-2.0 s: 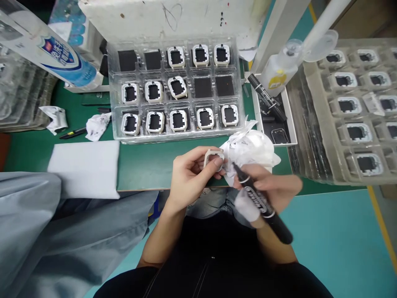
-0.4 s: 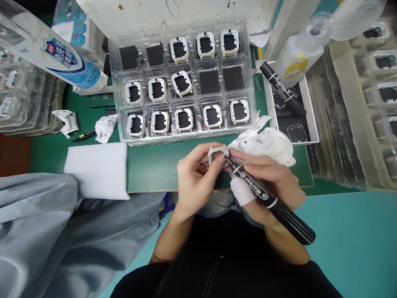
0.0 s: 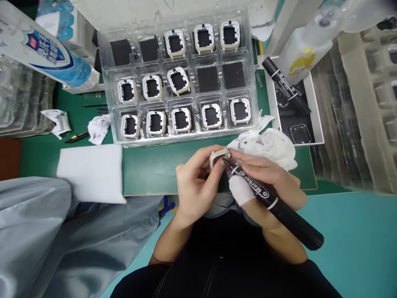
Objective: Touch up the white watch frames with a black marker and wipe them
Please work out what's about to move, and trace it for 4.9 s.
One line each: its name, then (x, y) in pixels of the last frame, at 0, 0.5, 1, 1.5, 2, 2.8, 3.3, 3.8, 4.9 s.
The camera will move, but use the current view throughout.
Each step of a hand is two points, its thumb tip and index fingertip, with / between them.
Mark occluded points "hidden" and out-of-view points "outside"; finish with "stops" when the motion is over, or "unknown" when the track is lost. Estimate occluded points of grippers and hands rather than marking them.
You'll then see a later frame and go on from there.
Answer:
black marker: (273, 203) (269, 205) (265, 207) (261, 210) (262, 209) (273, 200) (273, 198) (272, 197) (276, 197)
left hand: (226, 159)/(225, 152) (223, 159)/(221, 151) (226, 156)/(223, 152) (224, 157)/(225, 150) (223, 158)/(225, 151) (227, 156)/(223, 151) (229, 155)/(224, 149) (225, 155)/(220, 139) (226, 158)/(227, 150)

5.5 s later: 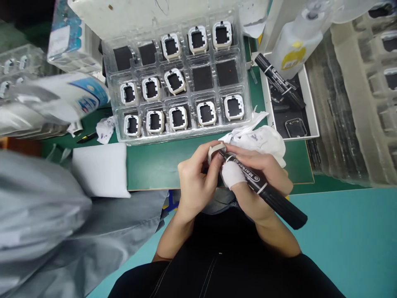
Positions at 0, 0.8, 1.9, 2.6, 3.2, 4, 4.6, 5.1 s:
black marker: (264, 188) (265, 188) (266, 189) (263, 187) (265, 193) (257, 191) (267, 196) (286, 206)
white ink-stained wiping cloth: (255, 144) (254, 145) (257, 145) (256, 143) (255, 145) (253, 145) (256, 145) (257, 153)
white watch frame: (217, 152) (221, 151) (220, 153) (215, 153) (211, 157) (207, 158) (213, 154) (213, 153)
left hand: (221, 154)/(224, 146) (222, 152)/(226, 146) (221, 154)/(226, 147) (224, 151)/(225, 145) (222, 151)/(219, 137) (215, 151)/(211, 134) (224, 152)/(223, 144) (222, 151)/(222, 147)
right hand: (224, 171)/(232, 159) (227, 169)/(232, 155) (229, 170)/(233, 161) (222, 174)/(232, 161) (223, 179)/(232, 165) (219, 176)/(225, 164) (225, 179)/(236, 164) (251, 184)/(260, 174)

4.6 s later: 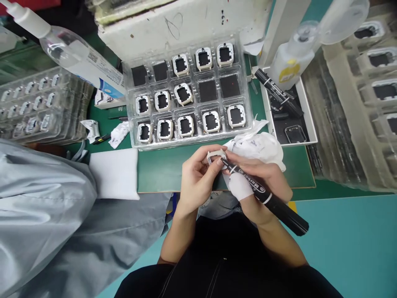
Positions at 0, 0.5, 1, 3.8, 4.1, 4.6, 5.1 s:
black marker: (267, 197) (284, 206) hidden hidden (256, 193) stops
white watch frame: (216, 159) (217, 158) (206, 85) (210, 91) stops
white watch frame: (181, 65) (181, 65) (181, 65) (214, 157) (216, 159) stops
left hand: (226, 157)/(226, 149) (225, 156)/(225, 152) (207, 89)/(203, 77) (224, 157)/(229, 148) (224, 158)/(230, 148) (221, 161)/(228, 148) (221, 160)/(228, 148)
right hand: (228, 182)/(238, 167) (252, 186)/(259, 176) unknown

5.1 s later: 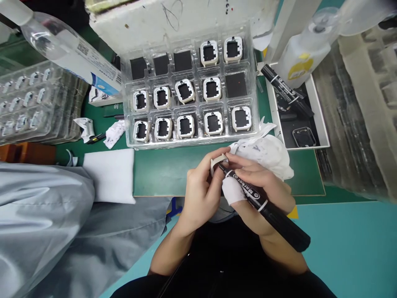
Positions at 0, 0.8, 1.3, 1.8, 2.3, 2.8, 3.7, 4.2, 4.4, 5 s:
black marker: (264, 205) (268, 204) (266, 207) (267, 206) (269, 204) (272, 209) (270, 207) (271, 205) (273, 204) (278, 209)
right hand: (224, 186)/(230, 176) (227, 184)/(234, 174) (228, 185)/(233, 175) (228, 185)/(235, 173) (226, 190)/(235, 174) (229, 190)/(236, 178) (227, 187)/(236, 176) (227, 186)/(237, 175) (227, 189)/(237, 173) (236, 188)/(246, 178)

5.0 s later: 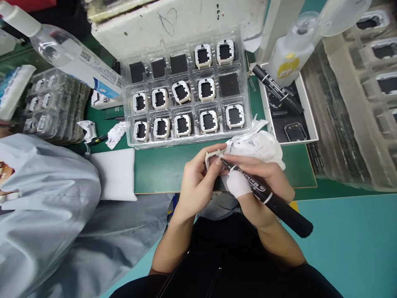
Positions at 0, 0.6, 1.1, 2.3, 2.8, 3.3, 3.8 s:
black marker: (267, 197) (274, 193) (285, 199) (265, 193) (278, 200) (302, 202) (297, 210)
white ink-stained wiping cloth: (253, 150) (250, 158) (248, 162) (247, 161) (248, 164) (251, 163) (253, 161)
white watch frame: (214, 161) (214, 161) (214, 161) (198, 179) (212, 198) (220, 201) (213, 162)
left hand: (224, 157)/(226, 146) (224, 156)/(225, 146) (224, 158)/(226, 147) (208, 176)/(208, 164) (221, 191)/(219, 182) (229, 196)/(230, 186) (222, 162)/(227, 150)
right hand: (229, 181)/(237, 170) (247, 171)/(253, 166) (250, 183)/(261, 179) (236, 169)/(245, 161) (253, 178)/(255, 166) (276, 175)/(284, 174) (259, 172)/(274, 182)

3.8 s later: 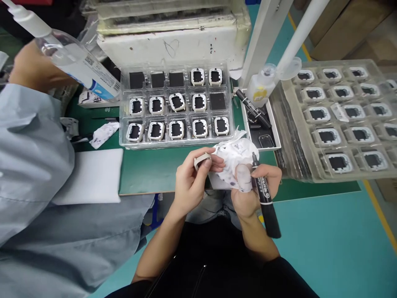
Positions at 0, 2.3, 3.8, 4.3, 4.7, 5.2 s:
black marker: (265, 197) (297, 64) (314, 156) (306, 151) (297, 149) (291, 151)
white ink-stained wiping cloth: (234, 161) (267, 148) (255, 152) (253, 150) stops
right hand: (239, 169)/(250, 178) (297, 62)/(304, 56) (278, 126)/(292, 129) (276, 123)/(289, 133) (275, 115)/(291, 130) (275, 128)/(284, 131)

